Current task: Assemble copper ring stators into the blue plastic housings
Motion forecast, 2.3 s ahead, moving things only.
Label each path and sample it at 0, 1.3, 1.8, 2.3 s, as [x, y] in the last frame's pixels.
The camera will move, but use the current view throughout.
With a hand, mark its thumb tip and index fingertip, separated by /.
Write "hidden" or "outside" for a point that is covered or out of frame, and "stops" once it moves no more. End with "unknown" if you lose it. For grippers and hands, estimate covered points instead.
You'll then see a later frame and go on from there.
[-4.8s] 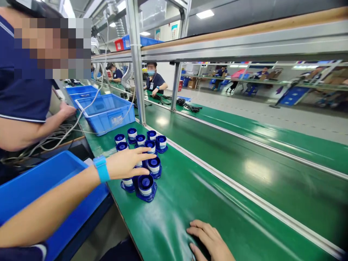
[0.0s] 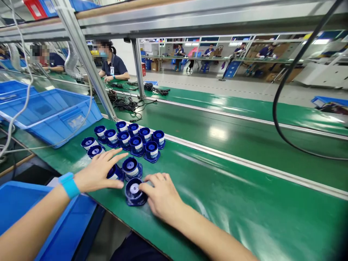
bunch of blue plastic housings: [128, 179] [130, 158] stops
left hand: [124, 180]/[127, 157] [127, 165]/[130, 143] unknown
right hand: [147, 194]/[139, 189] [152, 169]/[144, 158] [162, 188]/[159, 182] [161, 195]/[160, 186]

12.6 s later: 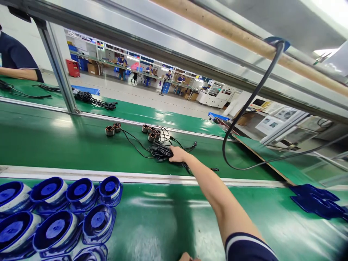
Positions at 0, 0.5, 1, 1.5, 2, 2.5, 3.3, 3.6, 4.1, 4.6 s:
bundle of copper ring stators with black cables: [161, 150] [194, 127] [212, 126] [288, 171] [268, 240] [236, 234] [232, 234] [240, 247] outside [253, 247]
right hand: [170, 159]/[169, 151] [189, 120]/[190, 125] [203, 112]/[200, 119] [282, 157]/[273, 167] outside/[271, 222] [189, 172]/[188, 162] [188, 164]/[189, 157] [171, 182]/[170, 167] [202, 247]/[181, 197] outside/[252, 230]

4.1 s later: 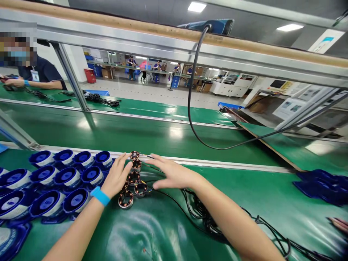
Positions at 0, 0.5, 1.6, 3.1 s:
bundle of copper ring stators with black cables: [198, 207] [215, 207] [239, 217] [239, 217]
left hand: [131, 164]/[132, 155] [136, 163]/[137, 158] [126, 186]/[124, 177] [146, 213]/[147, 196]
right hand: [158, 194]/[148, 163] [240, 233]/[224, 199] [146, 162]/[146, 162] [145, 179]/[144, 182]

